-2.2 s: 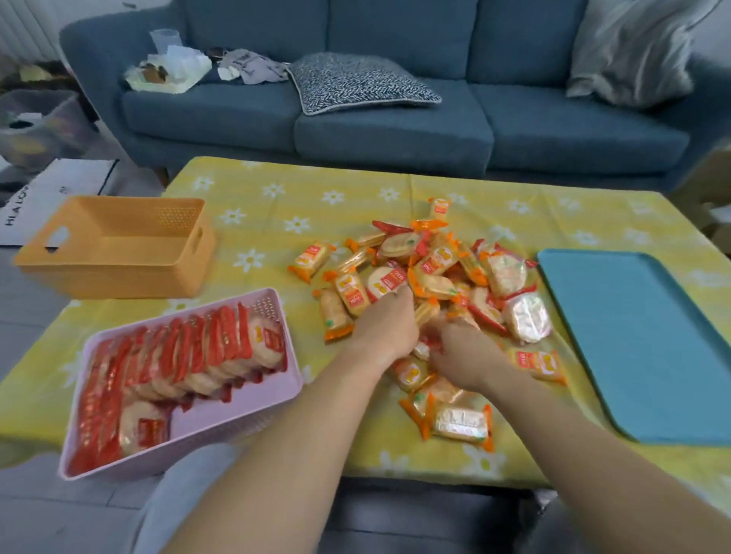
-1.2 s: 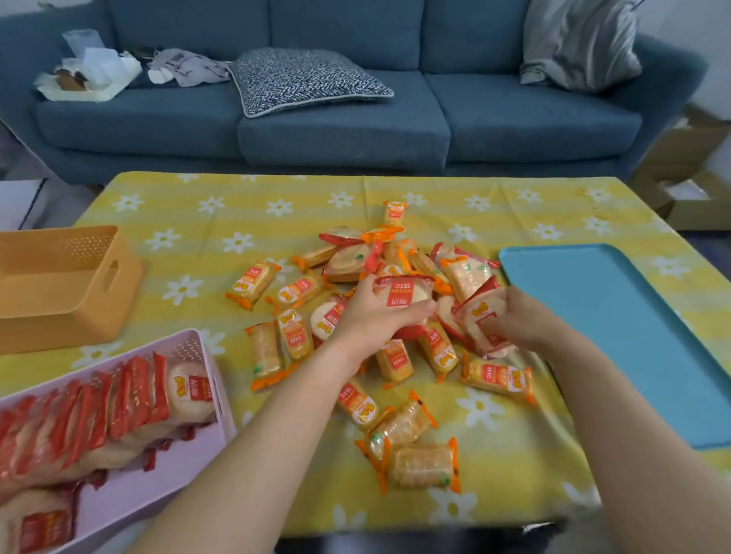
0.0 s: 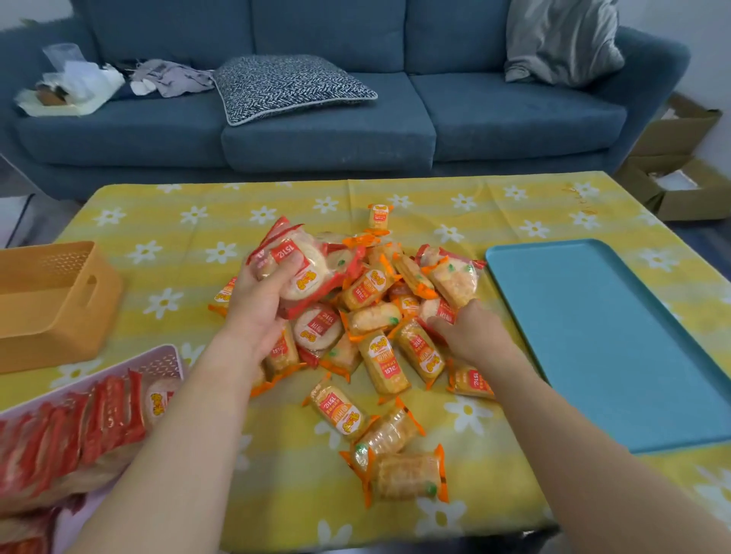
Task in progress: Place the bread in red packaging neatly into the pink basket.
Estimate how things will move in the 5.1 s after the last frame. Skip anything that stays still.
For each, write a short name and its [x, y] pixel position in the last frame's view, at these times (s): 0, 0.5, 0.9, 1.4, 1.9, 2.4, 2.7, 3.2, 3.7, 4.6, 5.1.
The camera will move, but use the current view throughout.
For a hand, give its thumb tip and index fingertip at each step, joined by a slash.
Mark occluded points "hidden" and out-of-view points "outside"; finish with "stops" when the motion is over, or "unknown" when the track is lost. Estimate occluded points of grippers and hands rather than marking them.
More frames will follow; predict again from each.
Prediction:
round bread in red wrapper: [295, 265] [328, 325] [329, 331] [311, 314] [14, 362] outside outside outside [85, 371] [25, 385] outside
round bread in red wrapper: [331, 263] hidden hidden hidden hidden hidden hidden outside stops
round bread in red wrapper: [436, 314] [458, 284] [458, 264] [410, 233] [109, 351] outside stops
round bread in red wrapper: [453, 280] [453, 280] [435, 268] [387, 269] [79, 401] outside stops
round bread in red wrapper: [316, 328] [321, 290] [325, 288] [290, 271] outside outside outside outside outside [60, 445] [60, 445]
left hand: [305, 258]/[293, 247] [347, 327]/[316, 292] [346, 329]/[318, 291] [332, 310]/[290, 273] [32, 351]/outside outside outside outside [17, 440]/outside [25, 551]/[20, 516] outside
right hand: [424, 318]/[459, 326] [466, 294]/[467, 288] [458, 274]/[467, 266] [409, 243]/[418, 227] [162, 336]/[184, 315] [69, 425]/[83, 373] outside [6, 444]/outside [100, 344]/[77, 351] [59, 367]/[40, 366] outside

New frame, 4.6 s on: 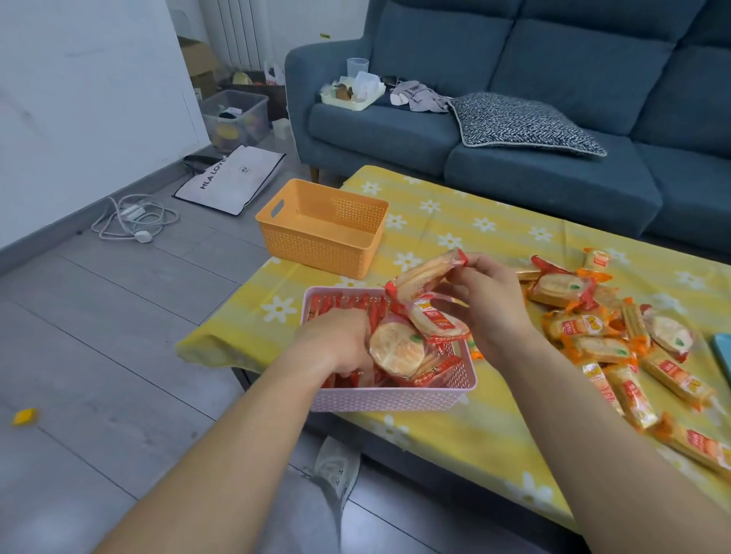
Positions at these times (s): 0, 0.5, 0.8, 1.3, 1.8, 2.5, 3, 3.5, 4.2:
round bread in red wrapper: [426, 275] [358, 336] [344, 357] [337, 370] hidden hidden hidden hidden hidden
round bread in red wrapper: [397, 348] [397, 348] [397, 348] [397, 348] [397, 348] [396, 345] [397, 313] [368, 347] hidden
round bread in red wrapper: [436, 320] [436, 320] [436, 320] [436, 320] [366, 350] [353, 371] hidden hidden hidden
left hand: [369, 372]/[366, 351] [346, 276]/[346, 295] [345, 342]/[344, 314] [339, 349]/[343, 319] [343, 367]/[339, 337] [359, 357]/[351, 343] [384, 298]/[372, 291] [381, 303]/[389, 309] [365, 345]/[375, 328]
right hand: [450, 272]/[440, 268] [385, 315]/[366, 311] [353, 327]/[347, 310] [369, 362]/[350, 364] [383, 333]/[379, 326] [410, 356]/[391, 315] [410, 294]/[422, 283] [373, 357]/[382, 328] [444, 383]/[473, 349]

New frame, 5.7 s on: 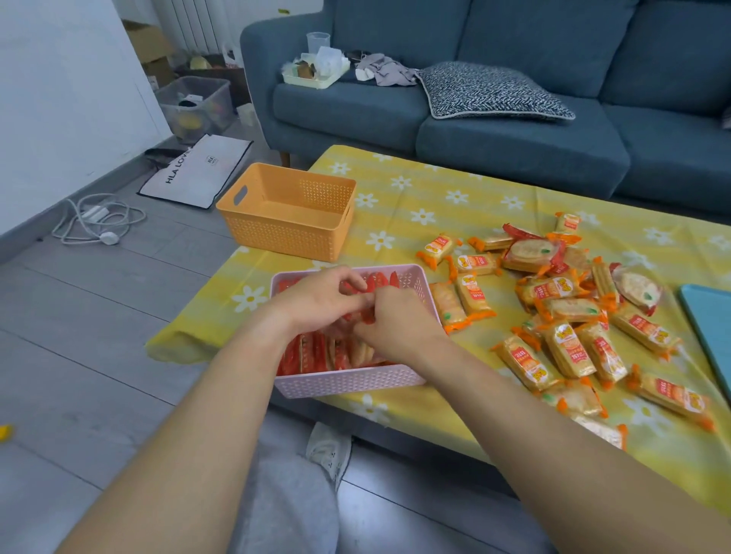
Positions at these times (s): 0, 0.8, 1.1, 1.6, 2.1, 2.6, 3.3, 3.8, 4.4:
round bread in red wrapper: hidden [383, 356] [403, 320] [396, 334] [367, 328] hidden hidden hidden hidden
round bread in red wrapper: [457, 382] [457, 382] [457, 382] [457, 382] [457, 382] [457, 382] [472, 393] [560, 242] [555, 259]
round bread in red wrapper: [532, 255] [532, 255] [532, 255] [532, 255] [532, 255] [532, 255] [532, 255] [541, 256] [519, 244]
round bread in red wrapper: [637, 288] [637, 288] [637, 288] [637, 288] [637, 288] [637, 288] [637, 288] [638, 286] [607, 278]
left hand: [375, 295]/[367, 293] [354, 334]/[355, 322] [370, 304]/[366, 303] [363, 293]/[375, 296] [360, 273]/[370, 278] [430, 292]/[438, 305] [459, 399]/[452, 363] [574, 215]/[550, 232] [556, 257]/[543, 238]
right hand: [358, 322]/[366, 326] [387, 374]/[373, 343] [410, 306]/[410, 309] [408, 319]/[386, 321] [376, 320]/[377, 316] [418, 340]/[410, 342] [634, 337]/[618, 335] [643, 296]/[661, 284] [611, 277]/[623, 289]

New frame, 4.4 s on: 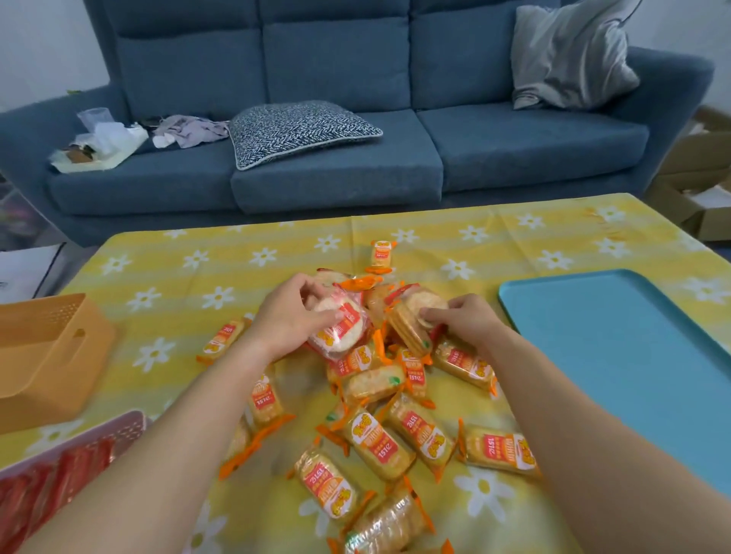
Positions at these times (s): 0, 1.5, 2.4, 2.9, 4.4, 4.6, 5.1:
round bread in red wrapper: [338, 322] [215, 310] outside outside outside outside outside
round bread in red wrapper: [326, 299] [232, 323] hidden hidden outside outside outside
round bread in red wrapper: [420, 311] [424, 269] [28, 497] outside stops
round bread in red wrapper: hidden [385, 275] outside outside stops
left hand: [341, 316]/[323, 297] [221, 296]/[228, 302] outside outside outside outside outside
right hand: [419, 311]/[439, 318] [415, 288]/[425, 277] [7, 499]/[87, 424] outside outside outside outside

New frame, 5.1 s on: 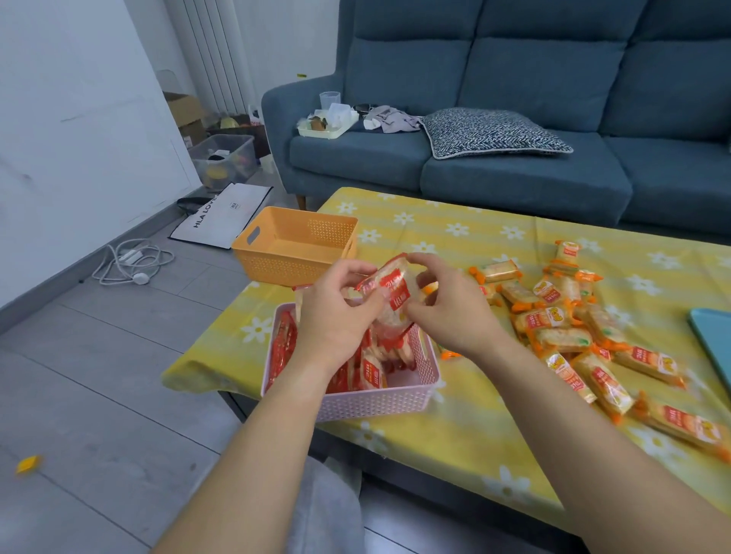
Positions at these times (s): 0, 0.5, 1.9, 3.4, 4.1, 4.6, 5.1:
round bread in red wrapper: [389, 295] [383, 341] hidden hidden hidden hidden hidden
round bread in red wrapper: [331, 304] [332, 308] [346, 311] hidden hidden hidden hidden
round bread in red wrapper: [396, 352] hidden [412, 321] [408, 310] [405, 327] hidden hidden
left hand: [386, 287]/[376, 269] [326, 313]/[340, 288] [374, 314]/[373, 287] [381, 317]/[389, 319] [387, 304]/[381, 308] [364, 324]/[329, 267] [395, 355]/[391, 347]
right hand: [405, 301]/[403, 254] [388, 361]/[381, 316] [401, 318]/[409, 329] [398, 301]/[415, 302] [398, 308]/[428, 287] [364, 288]/[365, 289] [416, 339]/[431, 330]

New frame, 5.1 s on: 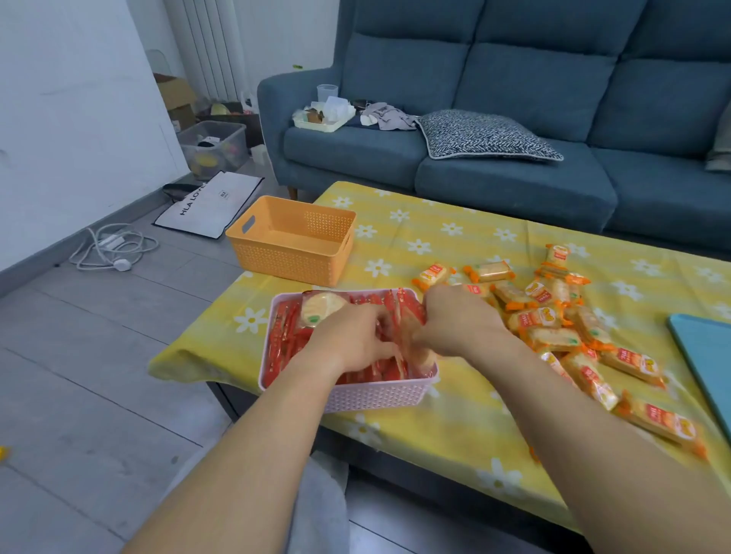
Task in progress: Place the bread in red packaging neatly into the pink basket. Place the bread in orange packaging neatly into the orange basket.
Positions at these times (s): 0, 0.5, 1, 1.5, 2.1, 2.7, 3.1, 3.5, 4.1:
pink basket: [347, 352] [347, 352] [347, 352] [347, 352] [347, 352] [347, 352] [350, 356] [407, 249] [405, 205]
orange basket: [292, 239] [292, 239] [292, 239] [292, 239] [292, 239] [292, 239] [292, 239] [276, 230] [301, 276]
round bread in red wrapper: [323, 308] [321, 306] [382, 308] [442, 326] [419, 350] [415, 357] hidden hidden hidden
left hand: [395, 348]/[391, 340] [352, 324]/[347, 293] [378, 305]/[368, 262] [417, 346]/[391, 359] [407, 336]/[390, 359] [409, 343]/[391, 362] [287, 328]/[271, 346] [302, 232]/[314, 261] [342, 313]/[336, 311]
right hand: [417, 333]/[433, 324] [411, 342]/[419, 323] [389, 299]/[387, 280] [443, 328]/[458, 318] [423, 321]/[432, 328] [417, 345]/[427, 345] [415, 340]/[410, 355] [470, 249]/[463, 263] [433, 223]/[430, 231]

